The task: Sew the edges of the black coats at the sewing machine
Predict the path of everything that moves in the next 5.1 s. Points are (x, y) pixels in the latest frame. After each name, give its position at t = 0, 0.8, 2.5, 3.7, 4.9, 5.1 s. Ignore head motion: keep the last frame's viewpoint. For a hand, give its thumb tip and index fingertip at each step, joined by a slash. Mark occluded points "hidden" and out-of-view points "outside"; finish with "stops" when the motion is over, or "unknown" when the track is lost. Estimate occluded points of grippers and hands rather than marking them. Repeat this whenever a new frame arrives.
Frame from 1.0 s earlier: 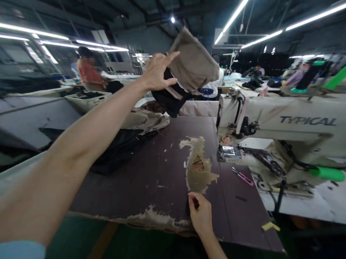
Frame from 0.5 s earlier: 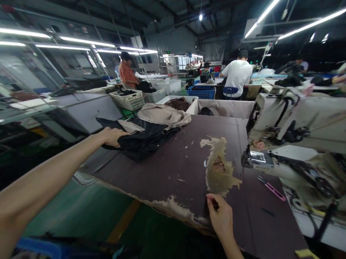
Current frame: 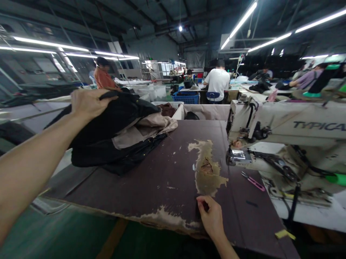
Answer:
black coat with beige lining: (118, 124) (170, 203) (189, 222) (193, 218) (196, 218) (196, 220)
left hand: (119, 95)/(114, 93) (199, 205)/(199, 198) outside (219, 193)/(231, 191) (214, 186)/(215, 188) (215, 188)/(220, 187)
right hand: (200, 201)/(197, 201) (194, 228)/(195, 204) (227, 193)/(225, 189) (229, 210)/(234, 212) (239, 202)/(240, 211) (243, 204)/(243, 213)

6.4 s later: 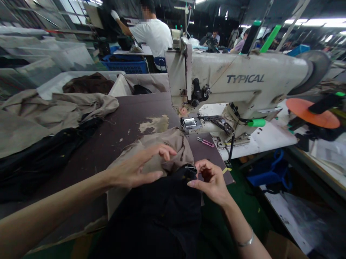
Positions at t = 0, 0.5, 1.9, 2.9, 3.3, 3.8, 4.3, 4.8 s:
black coat with beige lining: (156, 201) (159, 204) (161, 207) (160, 208) (161, 209) (164, 203) (161, 209) (160, 212)
left hand: (163, 174)/(172, 165) (184, 174)/(179, 171) (186, 174)/(186, 171) (186, 164)/(183, 160) (193, 159)/(188, 165) (189, 170)/(191, 161) (190, 174)/(188, 168) (189, 166)/(189, 163)
right hand: (188, 184)/(194, 173) (196, 176)/(208, 165) (187, 159)/(186, 157) (186, 166)/(187, 156) (182, 174)/(193, 150) (185, 172)/(201, 155) (189, 176)/(206, 158) (182, 184)/(187, 183)

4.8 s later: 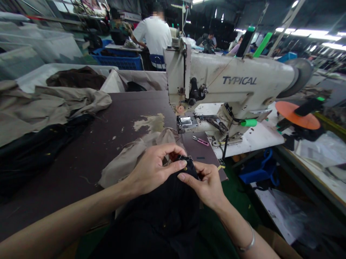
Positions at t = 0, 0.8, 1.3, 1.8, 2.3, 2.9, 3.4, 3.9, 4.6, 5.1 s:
black coat with beige lining: (157, 206) (154, 208) (154, 211) (156, 209) (155, 207) (157, 204) (158, 203) (157, 204) (159, 204) (159, 214)
left hand: (185, 162)/(185, 159) (187, 163)/(177, 170) (175, 169)/(180, 167) (171, 172)/(180, 173) (179, 162)/(186, 166) (181, 165)/(180, 171) (183, 142)/(181, 148) (182, 164)/(178, 171) (183, 148)/(180, 152) (169, 179)/(181, 178)
right hand: (179, 179)/(183, 179) (175, 187)/(181, 189) (176, 184)/(178, 183) (176, 186)/(178, 183) (175, 188)/(180, 189) (175, 186)/(178, 189) (176, 188)/(188, 193) (176, 190)/(186, 193) (178, 187)/(186, 190) (176, 188)/(178, 189)

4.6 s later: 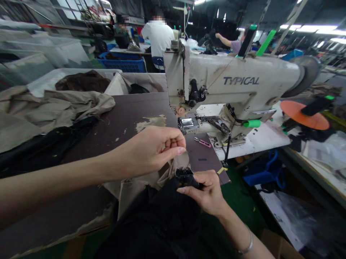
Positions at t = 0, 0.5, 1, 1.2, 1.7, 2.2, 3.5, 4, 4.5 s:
black coat with beige lining: (158, 209) (158, 220) (157, 216) (156, 216) (153, 218) (154, 216) (155, 214) (153, 216) (107, 229)
left hand: (183, 152)/(180, 155) (169, 184)/(180, 183) (173, 179)/(174, 181) (173, 179)/(168, 178) (173, 175)/(168, 183) (176, 171)/(172, 180) (181, 172)/(179, 173) (180, 172)/(181, 173) (113, 148)/(120, 164)
right hand: (178, 191)/(186, 195) (176, 192)/(178, 194) (176, 191)/(178, 191) (177, 190)/(178, 191) (175, 192)/(176, 194) (176, 192)/(176, 191) (182, 186)/(183, 175) (181, 181)/(186, 176) (115, 142)/(136, 152)

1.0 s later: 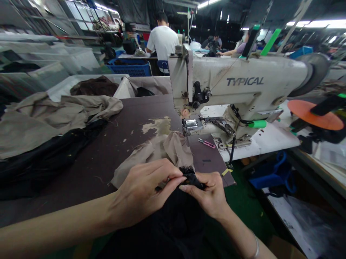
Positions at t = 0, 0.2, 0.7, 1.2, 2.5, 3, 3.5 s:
black coat with beige lining: (163, 213) (162, 213) (159, 215) (160, 213) (161, 212) (160, 212) (118, 222)
left hand: (178, 179)/(179, 180) (178, 178)/(173, 177) (178, 174)/(173, 182) (181, 170)/(177, 179) (186, 171)/(184, 173) (184, 172)/(185, 173) (123, 148)/(129, 163)
right hand: (181, 190)/(183, 190) (182, 189)/(183, 190) (180, 191)/(181, 193) (181, 191)/(180, 190) (187, 185)/(187, 174) (186, 181)/(191, 176) (125, 142)/(144, 151)

